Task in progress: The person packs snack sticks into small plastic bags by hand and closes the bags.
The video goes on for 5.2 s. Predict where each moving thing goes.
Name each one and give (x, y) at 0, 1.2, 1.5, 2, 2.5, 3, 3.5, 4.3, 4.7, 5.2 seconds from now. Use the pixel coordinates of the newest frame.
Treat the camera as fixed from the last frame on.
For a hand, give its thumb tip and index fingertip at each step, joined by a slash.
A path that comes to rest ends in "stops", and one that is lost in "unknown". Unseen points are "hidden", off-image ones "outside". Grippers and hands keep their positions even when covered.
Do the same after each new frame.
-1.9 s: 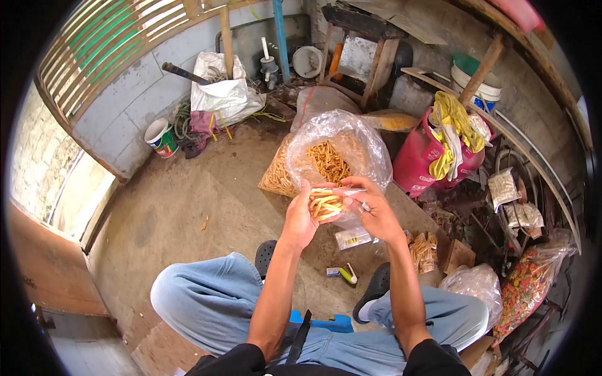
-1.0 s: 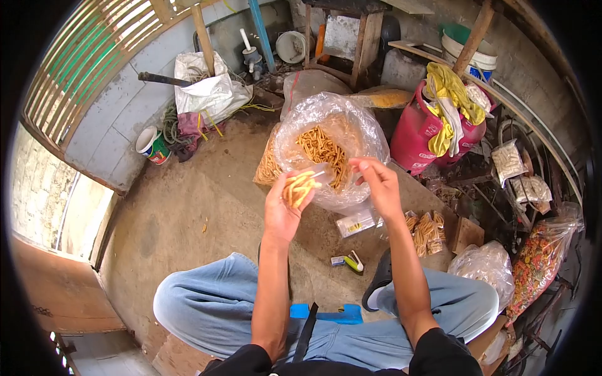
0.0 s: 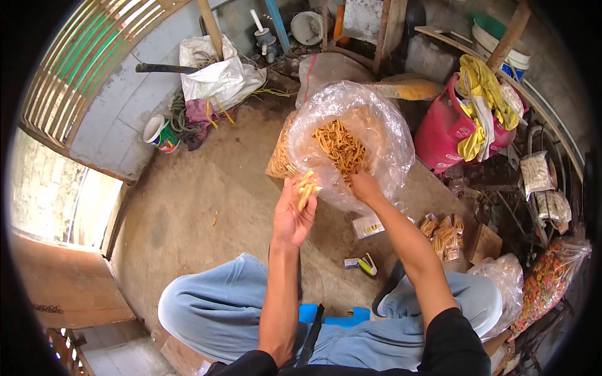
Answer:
small clear bag of snack sticks: (307, 188) (316, 190) (329, 196) (341, 207) (343, 212) (340, 208) (345, 215) (341, 206) (342, 204) (357, 228)
long yellow snack stick: hidden (371, 153) (397, 182) (368, 198) (361, 200) hidden hidden hidden hidden hidden
left hand: (284, 180)/(303, 173) (303, 194)/(308, 176) (298, 189)/(315, 172) (312, 194)/(331, 181) (311, 194)/(333, 181) (312, 199)/(329, 179) (324, 199)/(342, 186) (323, 195)/(330, 182) (320, 195)/(329, 177) (360, 230)/(363, 208)
right hand: (357, 184)/(351, 176) (389, 154)/(386, 151) (433, 183)/(429, 168) (402, 205)/(396, 198) (393, 201)/(386, 197) (390, 202)/(386, 197) (373, 204)/(369, 203) (362, 217)/(364, 192) (374, 202)/(373, 190) (385, 206)/(382, 197)

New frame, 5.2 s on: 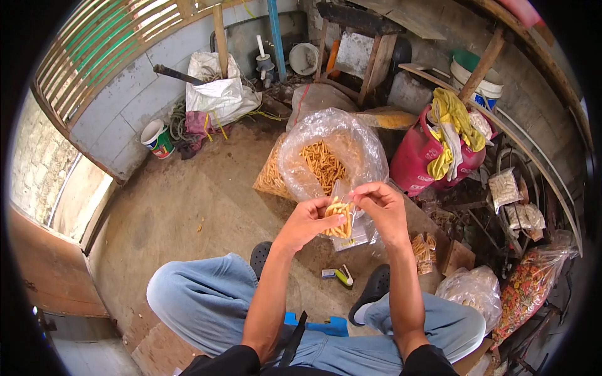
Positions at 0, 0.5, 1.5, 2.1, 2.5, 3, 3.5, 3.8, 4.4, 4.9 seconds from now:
small clear bag of snack sticks: (338, 216) (307, 197) (302, 194) (322, 212) (322, 212) (320, 210) stops
short yellow snack stick: hidden hidden hidden (342, 182) (344, 199) hidden hidden hidden hidden hidden
left hand: (340, 217)/(342, 203) (308, 194)/(309, 185) (313, 203)/(307, 187) (332, 229)/(334, 201) (331, 230)/(332, 202) (329, 225)/(328, 200) (329, 217)/(328, 199) (328, 213)/(326, 196) (327, 203)/(327, 194) (325, 201)/(323, 192)
right hand: (360, 197)/(357, 190) (352, 188)/(351, 185) (334, 193)/(339, 190) (353, 176)/(354, 169) (351, 189)/(351, 181) (339, 201)/(341, 194) (338, 201)/(342, 199) (334, 208)/(337, 207) (336, 203)/(335, 197) (334, 205)/(332, 201)

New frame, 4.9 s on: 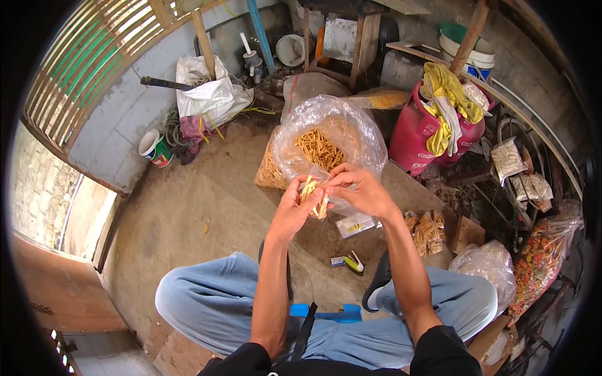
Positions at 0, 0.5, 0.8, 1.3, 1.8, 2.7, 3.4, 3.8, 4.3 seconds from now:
small clear bag of snack sticks: (313, 196) (325, 195) (325, 196) (332, 201) (328, 199) (325, 200) (329, 202) (326, 205) (328, 217)
left hand: (320, 188)/(318, 180) (318, 183)/(322, 182) (314, 180)/(320, 181) (314, 180)/(324, 184) (307, 179)/(317, 183) (316, 178)/(317, 178) (318, 182)/(319, 177) (319, 181)/(323, 179) (323, 189)/(328, 183)
right hand: (330, 191)/(328, 188) (339, 183)/(338, 179) (336, 178)/(335, 174) (347, 159)/(341, 156) (332, 182)/(332, 176) (332, 184)/(328, 175) (336, 178)/(333, 168) (329, 188)/(326, 179) (333, 192)/(329, 184)

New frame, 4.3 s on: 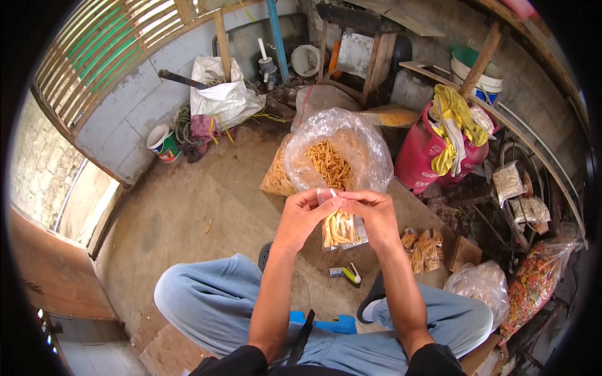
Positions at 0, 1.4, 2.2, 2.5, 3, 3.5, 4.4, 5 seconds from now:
small clear bag of snack sticks: (338, 225) (323, 213) (336, 218) (338, 218) (341, 216) (339, 214) (334, 227) (338, 230)
left hand: (336, 198)/(340, 193) (318, 186)/(324, 188) (329, 192)/(329, 192) (330, 191)/(333, 188) (334, 196)/(333, 189) (325, 190)/(328, 188) (335, 203)/(337, 198) (340, 207)/(343, 199)
right hand: (344, 202)/(341, 194) (344, 211)/(332, 191) (339, 201)/(339, 201) (349, 198)/(350, 196) (353, 195)/(353, 194) (351, 194)/(352, 193) (343, 203)/(345, 201) (349, 210)/(349, 206)

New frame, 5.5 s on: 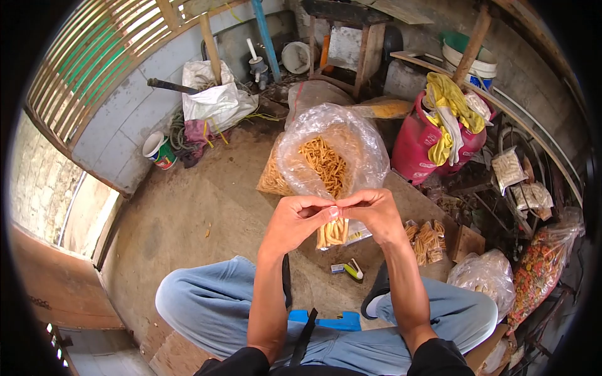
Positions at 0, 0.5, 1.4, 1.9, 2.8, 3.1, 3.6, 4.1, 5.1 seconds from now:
small clear bag of snack sticks: (332, 230) (333, 231) (328, 209) (330, 221) (338, 230) (348, 232) (350, 237) (355, 236) (337, 234)
lime green stapler: (354, 270) (354, 270) (354, 270) (354, 270) (358, 224) (366, 234) (364, 240) (367, 238) (357, 261)
left hand: (333, 211)/(334, 203) (335, 217)/(335, 207) (334, 201)/(335, 202) (331, 206)/(333, 209) (340, 230)/(340, 230) (350, 234)/(347, 230) (352, 239)/(348, 229) (355, 240)/(353, 232) (341, 224)/(342, 223)
right hand: (340, 211)/(339, 203) (345, 217)/(340, 208) (347, 200)/(345, 196) (350, 196)/(350, 203) (354, 235)/(357, 225) (366, 249)/(364, 229) (362, 252)/(363, 234) (365, 251)/(366, 235) (352, 269)/(358, 258)

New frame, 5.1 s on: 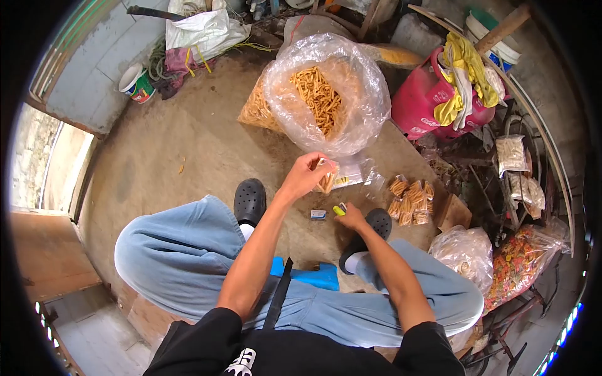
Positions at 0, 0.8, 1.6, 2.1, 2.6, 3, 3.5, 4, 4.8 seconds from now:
small clear bag of snack sticks: (325, 177) (340, 182) (406, 196) (418, 212) stops
small empty clear plastic bag: hidden hidden hidden hidden hidden hidden hidden (329, 173) (339, 122)
left hand: (332, 166)/(332, 165) (336, 164)/(335, 164) (399, 190)/(392, 201) (396, 189)/(393, 186) (365, 163)/(366, 170) (321, 154)/(315, 146) (299, 147)/(295, 142) (307, 148)/(305, 144) (320, 135)/(322, 129)
right hand: (334, 217)/(342, 206) (350, 164)/(337, 167) (399, 202)/(401, 195) (410, 212)/(413, 209) (399, 195)/(397, 199) (354, 179)/(354, 179) (328, 185)/(326, 175) (329, 163)/(330, 161) (380, 104)/(381, 91)

